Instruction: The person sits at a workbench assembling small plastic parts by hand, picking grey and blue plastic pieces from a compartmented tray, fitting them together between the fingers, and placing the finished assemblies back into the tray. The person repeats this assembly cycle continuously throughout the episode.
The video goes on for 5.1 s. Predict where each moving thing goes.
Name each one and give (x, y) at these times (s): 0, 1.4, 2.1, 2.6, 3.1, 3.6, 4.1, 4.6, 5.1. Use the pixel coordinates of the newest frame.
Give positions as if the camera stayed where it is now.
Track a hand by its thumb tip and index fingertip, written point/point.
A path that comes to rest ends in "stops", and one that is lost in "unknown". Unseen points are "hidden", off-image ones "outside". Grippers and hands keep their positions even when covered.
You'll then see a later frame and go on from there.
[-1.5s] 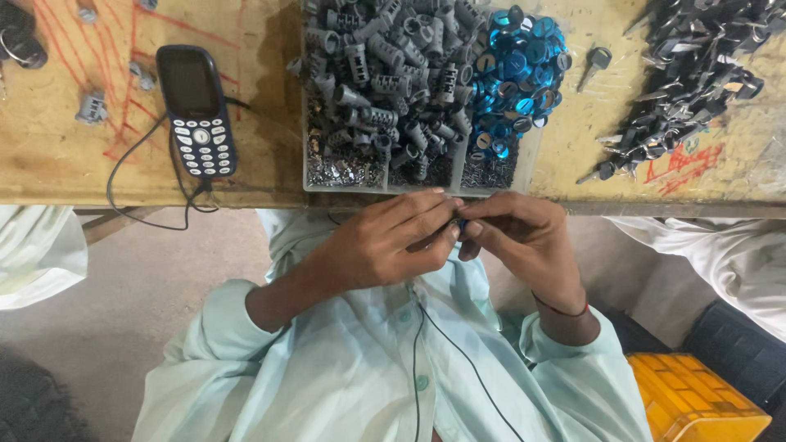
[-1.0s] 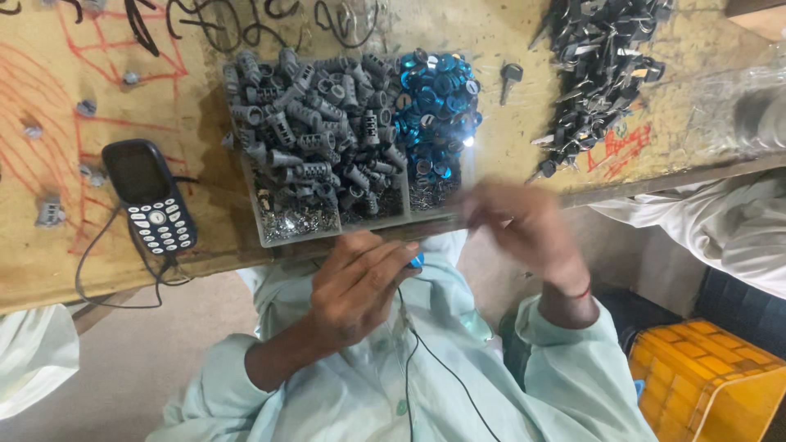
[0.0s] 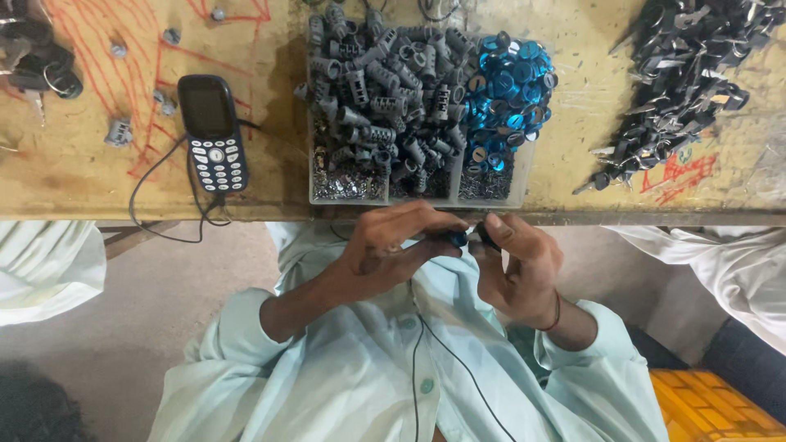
grey lock cylinder: hidden hidden hidden (442, 204) (457, 230) (428, 235) (437, 237) (460, 235) (444, 239)
left hand: (453, 253)/(461, 224) (346, 203)/(354, 185) (359, 196)/(354, 185) (416, 210)/(423, 193) (448, 227)/(459, 216) (429, 242)/(433, 231) (440, 246)/(445, 235) (454, 234)/(460, 228) (442, 249)/(448, 237)
right hand: (480, 234)/(497, 220) (456, 192)/(460, 188) (461, 191)/(463, 185) (459, 198)/(462, 190) (467, 226)/(465, 220) (489, 213)/(493, 209) (515, 188)/(517, 182) (465, 245)/(475, 233) (459, 246)/(459, 242)

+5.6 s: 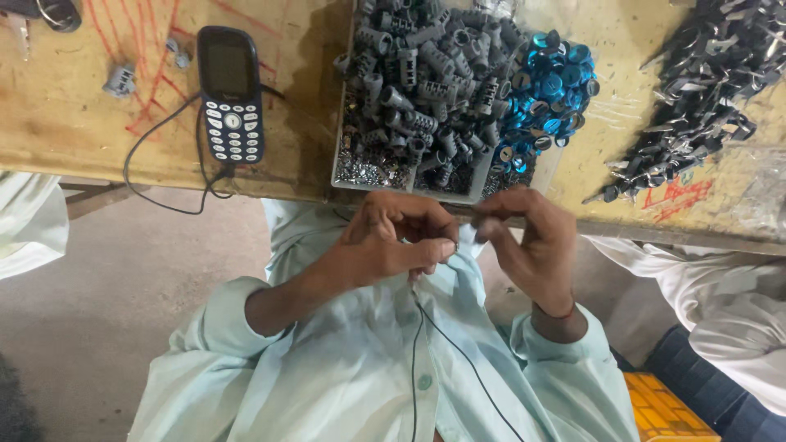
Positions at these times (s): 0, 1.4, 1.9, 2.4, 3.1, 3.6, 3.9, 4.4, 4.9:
grey lock cylinder: (450, 243) (457, 230) (458, 243) (470, 228) (448, 258) (475, 242) (478, 242) (482, 246) (485, 242)
blue metal cap: hidden hidden (511, 165) (481, 228) (481, 236) (481, 243) (484, 244) (488, 247) (492, 242)
black-headed key set: hidden hidden hidden hidden hidden (673, 162) (570, 256) (511, 251) (509, 246)
left hand: (445, 248)/(449, 245) (452, 235)/(447, 226) (455, 263)/(462, 247) (453, 246)/(461, 237) (463, 263)/(473, 238) (484, 248)/(498, 224) (480, 251)/(501, 229) (483, 256)/(500, 229) (470, 257)/(484, 237)
right hand: (472, 217)/(478, 200) (471, 232)/(471, 221) (509, 176)/(516, 162) (503, 228)/(497, 214) (466, 252)/(464, 221) (701, 171)/(695, 173) (577, 243)/(589, 240) (509, 261)/(515, 215) (508, 256)/(501, 205)

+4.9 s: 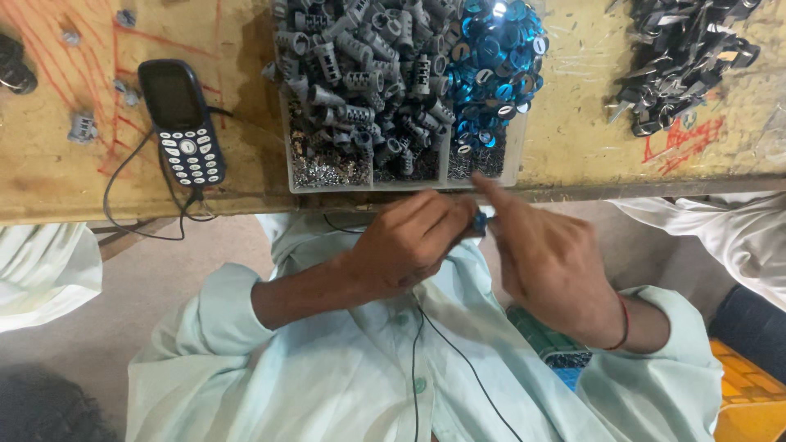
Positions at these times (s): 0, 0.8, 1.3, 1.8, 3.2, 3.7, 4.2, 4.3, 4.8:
grey lock cylinder: (470, 223) (479, 213) (563, 185) (662, 153) (588, 104) stops
blue metal cap: (480, 222) (485, 212) (475, 215) hidden (598, 101) stops
black-headed key set: (494, 225) (493, 220) (563, 206) (639, 192) (613, 110) stops
grey lock cylinder: hidden hidden hidden hidden hidden (442, 190) (443, 205) stops
left hand: (455, 242)/(465, 218) (471, 233)/(476, 156) (489, 239)/(480, 157) (461, 227)/(453, 157) (355, 203)/(347, 193) (431, 195)/(440, 182) (432, 207)/(445, 189) (435, 211)/(449, 194) (438, 213)/(447, 200)
right hand: (493, 235)/(473, 183) (449, 284)/(502, 163) (439, 282)/(496, 173) (713, 154)/(674, 107) (439, 179)/(440, 170) (457, 191)/(444, 190) (457, 203)/(447, 197) (459, 204)/(449, 201) (461, 209)/(450, 205)

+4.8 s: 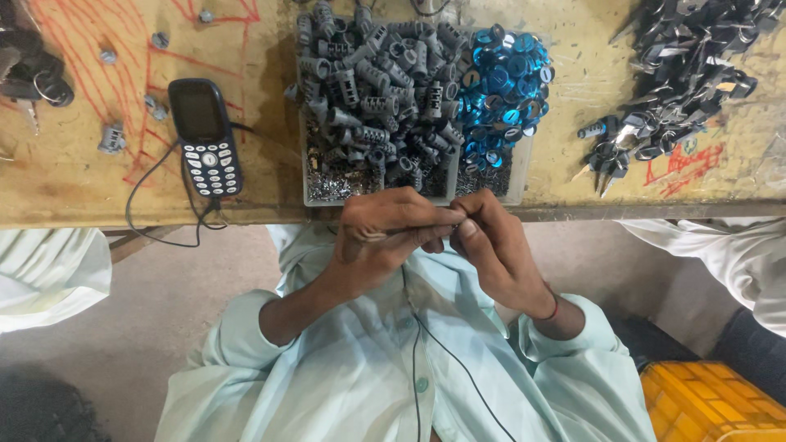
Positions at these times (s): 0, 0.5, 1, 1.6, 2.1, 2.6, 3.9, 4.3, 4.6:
grey lock cylinder: (452, 225) (439, 226) (438, 222) (462, 224) (468, 235) (455, 258) (454, 231) (450, 236) (445, 242)
left hand: (446, 230)/(455, 218) (432, 229)/(436, 217) (444, 229)/(445, 218) (449, 224)/(460, 217) (453, 236)/(453, 225) (445, 264)/(455, 257) (443, 239)/(433, 242) (447, 250)/(450, 230) (443, 251)/(448, 240)
right hand: (467, 226)/(457, 222) (451, 210)/(456, 191) (499, 196)/(501, 186) (474, 221)/(475, 219) (480, 226)/(485, 216) (456, 267)/(467, 252) (474, 228)/(461, 220) (454, 245)/(462, 217) (491, 172)/(503, 164)

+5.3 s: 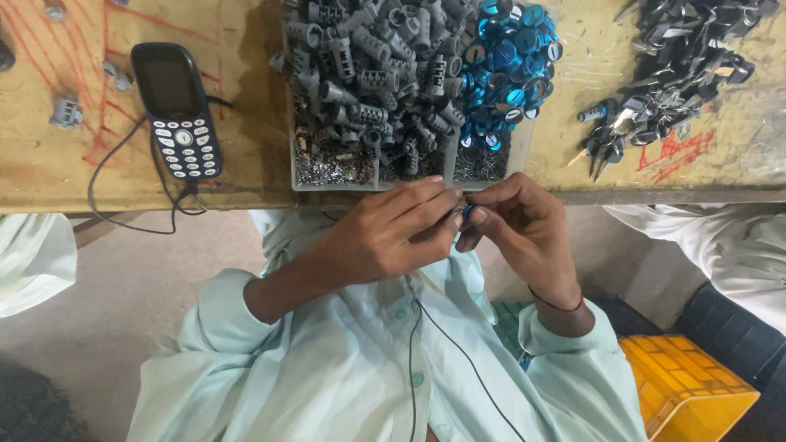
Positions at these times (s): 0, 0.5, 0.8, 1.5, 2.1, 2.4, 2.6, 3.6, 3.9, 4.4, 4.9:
grey lock cylinder: (591, 113) (591, 113) (596, 114) (536, 215) (620, 152) stops
blue metal cap: (601, 110) (601, 110) (598, 128) (532, 224) (615, 151) stops
black-headed key set: (614, 120) (614, 120) (610, 153) (604, 154) (597, 154) stops
grey lock cylinder: (454, 212) (443, 229) (440, 221) (469, 248) (572, 125) stops
blue metal cap: (464, 211) (446, 230) (447, 222) (511, 179) (574, 136) stops
black-headed key set: hidden hidden (620, 162) (484, 248) (575, 148) stops
left hand: (442, 234)/(446, 222) (440, 241)/(446, 220) (442, 230)/(451, 209) (467, 258)/(481, 232) (330, 198)/(343, 183) (333, 215)/(350, 176) (338, 197)/(348, 167) (350, 180)/(346, 161) (400, 199)/(396, 183) (438, 210)/(456, 192) (446, 220)/(456, 207)
right hand: (478, 216)/(477, 207) (478, 215)/(475, 195) (602, 162)/(617, 152) (485, 246)/(478, 208) (439, 170)/(452, 165) (445, 172)/(453, 164) (451, 169)/(452, 158) (458, 165)/(458, 166) (464, 181)/(459, 184) (462, 197)/(457, 193) (464, 202)/(466, 201)

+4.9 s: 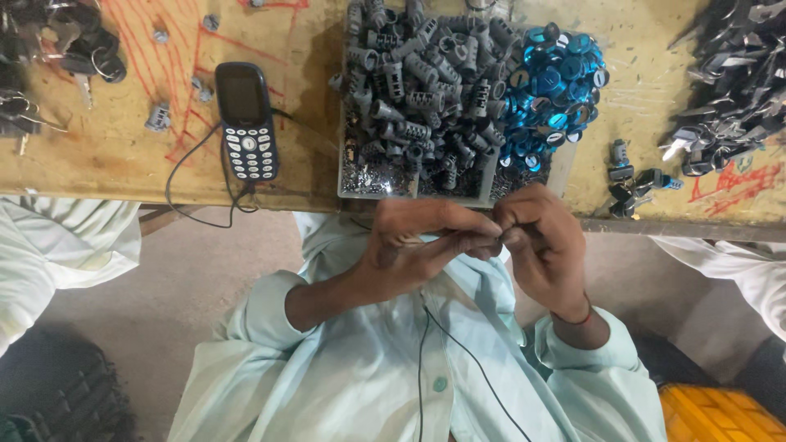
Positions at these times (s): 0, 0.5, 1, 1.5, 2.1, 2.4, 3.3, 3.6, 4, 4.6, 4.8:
grey lock cylinder: (496, 236) (468, 239) (464, 232) (487, 237) (466, 248) (470, 236) (482, 232) (494, 237) (482, 229) (481, 244) (491, 229)
blue metal cap: hidden hidden hidden hidden hidden hidden hidden hidden hidden (573, 173) (532, 215)
left hand: (483, 238)/(494, 226) (460, 252)/(465, 238) (470, 240)/(472, 233) (478, 241)/(484, 227) (467, 256)/(471, 252) (473, 246)/(478, 237) (478, 244)/(467, 241) (480, 241)/(472, 238) (474, 238)/(470, 225) (479, 257)/(486, 240) (472, 245)/(499, 232)
right hand: (502, 222)/(504, 221) (480, 238)/(489, 215) (531, 205)/(538, 192) (502, 242)/(507, 239) (498, 197)/(509, 176) (502, 172)/(518, 153) (506, 238)/(486, 219) (508, 236)/(496, 215) (498, 241)/(494, 220) (556, 169)/(564, 171) (543, 215)/(547, 193)

